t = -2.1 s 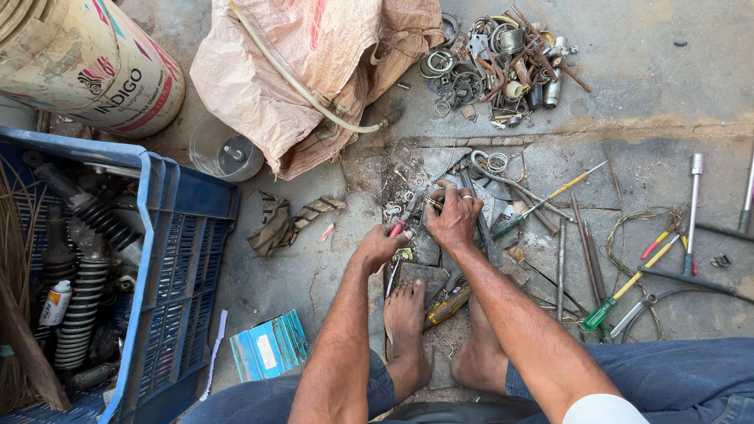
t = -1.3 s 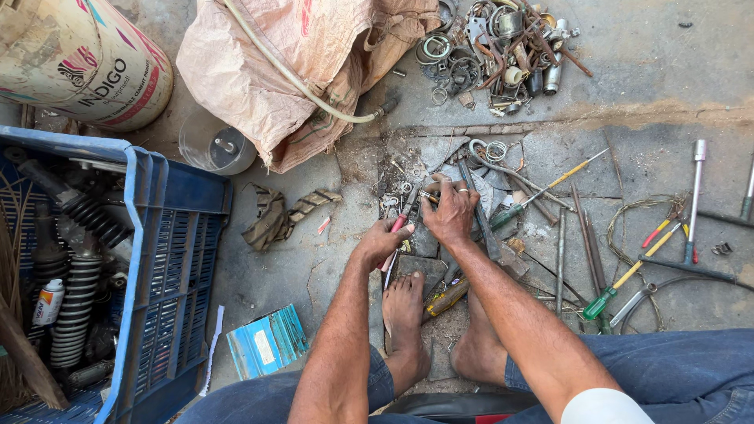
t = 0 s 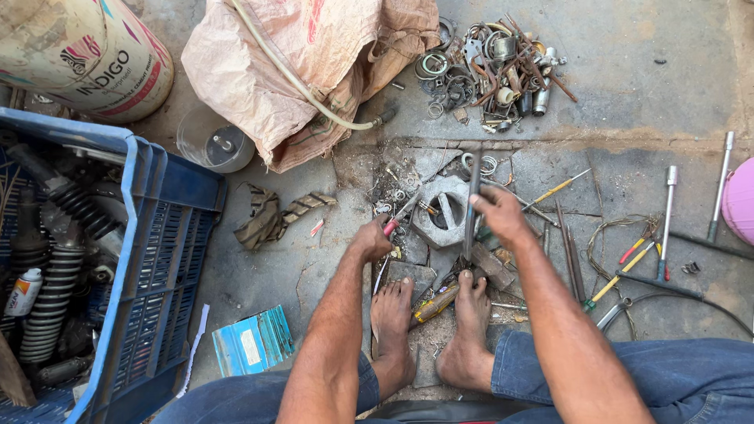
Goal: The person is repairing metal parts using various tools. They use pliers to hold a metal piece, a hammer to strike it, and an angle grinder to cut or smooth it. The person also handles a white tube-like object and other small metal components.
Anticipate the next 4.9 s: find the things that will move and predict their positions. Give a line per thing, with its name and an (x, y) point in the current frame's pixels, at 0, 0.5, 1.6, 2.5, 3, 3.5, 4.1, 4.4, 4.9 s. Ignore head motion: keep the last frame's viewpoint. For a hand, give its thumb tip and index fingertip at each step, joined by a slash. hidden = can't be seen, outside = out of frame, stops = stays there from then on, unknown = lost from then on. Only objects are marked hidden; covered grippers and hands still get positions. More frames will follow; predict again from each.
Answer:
pliers with red and pink handles: (395, 220) (394, 221) (396, 222) (395, 223) (396, 222) (389, 219) (360, 232) stops
steel chisel with mushroomed head: (472, 206) (453, 181) (445, 180) (439, 186) (435, 187) (435, 181) (434, 178) (439, 174) (444, 175)
left hand: (381, 249)/(389, 224) (383, 240)/(387, 215) (383, 242)/(388, 214) (385, 242)/(388, 220) (384, 244)/(388, 223) (378, 243)/(382, 225) (427, 186)/(401, 156) (472, 167)/(466, 151) (471, 167)/(470, 158)
right hand: (472, 201)/(474, 190) (446, 187)/(454, 173) (432, 195)/(438, 184) (427, 197)/(433, 188) (427, 195)/(431, 186) (427, 193)/(433, 181) (431, 192)/(433, 178) (430, 194)/(430, 178) (505, 217)/(515, 213)

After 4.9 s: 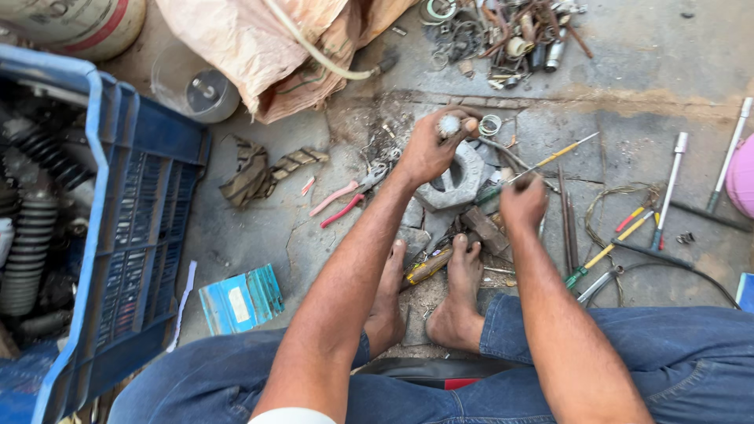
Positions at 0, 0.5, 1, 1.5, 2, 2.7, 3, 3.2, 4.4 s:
steel chisel with mushroomed head: (447, 134) (455, 135) (456, 138) (454, 134) (451, 132) (454, 144) (445, 145) (450, 143) (411, 126)
wooden-handled hammer with yellow tape: (436, 264) (452, 254) (514, 216) (537, 192) (563, 175) (518, 174) (477, 181) (565, 160) (524, 186)
left hand: (476, 126)/(474, 116) (485, 128)/(484, 119) (489, 126)/(489, 124) (487, 121)/(482, 129) (475, 128)/(468, 135) (464, 140)/(463, 138) (467, 145)/(466, 127) (463, 146)/(463, 132) (440, 122)/(422, 135)
right hand: (504, 182)/(515, 179) (468, 233)/(500, 208) (535, 190)/(571, 168) (536, 181)/(566, 198) (555, 154)/(558, 157) (500, 206)/(545, 148) (479, 212)/(509, 146) (510, 223)/(539, 158) (511, 172)/(513, 167)

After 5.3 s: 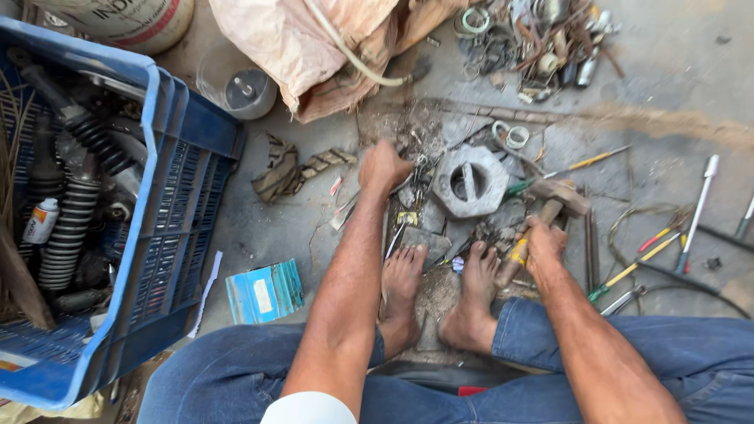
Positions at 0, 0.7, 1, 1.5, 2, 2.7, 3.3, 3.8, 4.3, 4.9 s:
steel chisel with mushroomed head: (383, 165) (379, 177) (378, 176) (379, 167) (459, 140) (560, 197) (576, 208) (585, 210) (573, 204) (574, 207)
small brass and steel cylindrical fitting: hidden hidden (422, 206) (439, 196) (519, 156) (673, 217) (684, 220) (686, 224) (679, 219) (681, 215)
left hand: (400, 164)/(396, 154) (391, 188)/(377, 180) (392, 188)/(378, 180) (389, 175)/(382, 176) (497, 152)/(498, 147) (630, 227)/(630, 196) (645, 228)/(637, 195) (654, 232)/(645, 201) (642, 224)/(638, 191) (642, 231)/(645, 191)
right hand: (528, 220)/(528, 223) (426, 217)/(430, 213) (424, 211)/(427, 209) (449, 204)/(451, 199) (543, 158)/(542, 147) (688, 245)/(716, 214) (659, 249)/(732, 200) (659, 236)/(752, 197) (681, 240)/(725, 219) (683, 234)/(716, 214)

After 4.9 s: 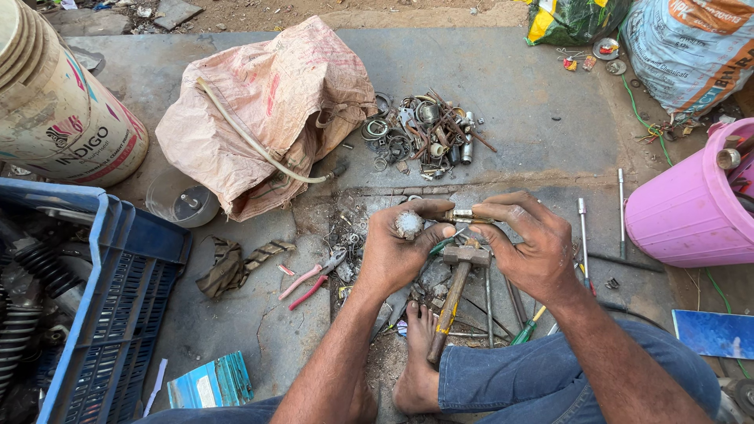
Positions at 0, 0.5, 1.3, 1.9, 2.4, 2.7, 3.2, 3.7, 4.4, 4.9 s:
steel chisel with mushroomed head: (408, 226) (405, 226) (383, 209) (338, 215) (357, 220) (364, 223) (379, 229) (386, 229) (393, 235) (382, 237)
wooden-handled hammer with yellow tape: (454, 294) (454, 294) (454, 294) (454, 294) (454, 294) (454, 294) (454, 294) (454, 294) (457, 277) (483, 224)
small brass and steel cylindrical fitting: (468, 216) (468, 215) (447, 215) (388, 258) (393, 261) (395, 260) (399, 266) (399, 266) hidden hidden
left hand: (452, 232)/(448, 207) (451, 229)/(447, 206) (416, 198)/(413, 178) (360, 192)/(358, 217) (382, 204)/(374, 224) (386, 208)/(378, 227) (402, 221)/(388, 233) (407, 224)/(393, 235) (415, 228)/(397, 241) (394, 234)/(389, 237)
right hand: (474, 228)/(478, 208) (473, 228)/(478, 206) (456, 224)/(456, 209) (387, 261)/(391, 253) (385, 259)/(389, 251) (386, 259)/(388, 250) (386, 259)/(394, 256) (391, 261)/(397, 252) (446, 270)/(448, 274) (478, 252)/(475, 230)

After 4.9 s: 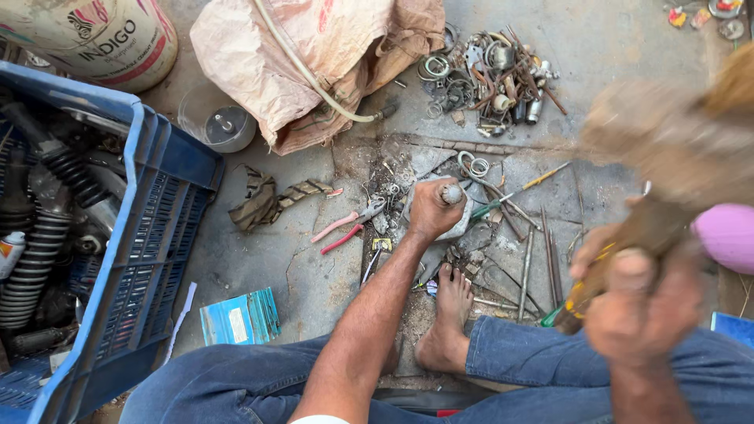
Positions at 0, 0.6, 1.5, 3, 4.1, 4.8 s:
steel chisel with mushroomed head: (449, 196) (450, 200) (414, 161) (567, 239) (546, 217) (522, 200)
wooden-handled hammer with yellow tape: (648, 230) (622, 257) (516, 262) (556, 309) stops
small brass and steel cylindrical fitting: hidden hidden (447, 196) (665, 265) (677, 239) (642, 241)
small brass lock core: hidden hidden hidden hidden (606, 215) (593, 204)
left hand: (463, 194)/(457, 197) (461, 198)/(460, 192) (435, 158)/(426, 162) (629, 273)/(630, 233) (604, 232)/(609, 204) (587, 216)/(583, 185)
right hand: (624, 259)/(612, 227) (581, 284)/(569, 262) (506, 260)/(508, 262) (612, 260)/(640, 239) (678, 241)/(677, 221) (632, 250)/(634, 223)

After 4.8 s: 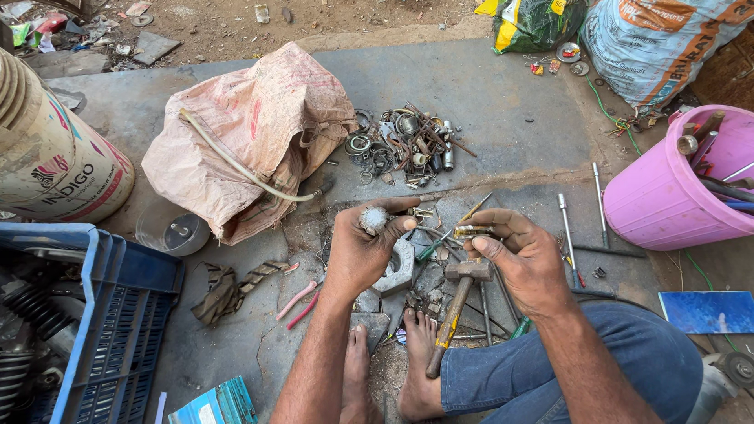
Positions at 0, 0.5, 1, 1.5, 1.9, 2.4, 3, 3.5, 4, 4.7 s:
steel chisel with mushroomed head: (373, 224) (377, 221) (393, 224) (403, 228) (398, 228) (391, 243) (345, 236) (374, 230) (392, 230) (406, 235)
small brass and steel cylindrical fitting: (472, 231) (486, 221) (472, 214) (450, 226) (446, 230) (440, 229) (482, 216) (474, 228) (457, 238) (464, 244)
small brass lock core: (423, 213) (420, 210) (434, 217) (436, 214) (430, 207) (412, 197) (355, 184) (408, 206) (441, 232) (445, 240)
left hand: (418, 222)/(415, 202) (416, 212)/(417, 201) (430, 220)/(429, 218) (441, 224)/(438, 215) (434, 216)/(429, 206) (409, 207)/(414, 194) (350, 188)/(356, 178) (405, 218)/(401, 197) (440, 242)/(436, 223) (450, 252)/(444, 236)
right hand: (478, 242)/(473, 221) (497, 221)/(486, 221) (485, 222)/(478, 213) (462, 239)/(457, 225) (468, 231)/(448, 225) (452, 240)/(450, 224) (465, 213)/(475, 205) (483, 230)/(475, 215) (468, 247)/(460, 230) (454, 250)/(454, 240)

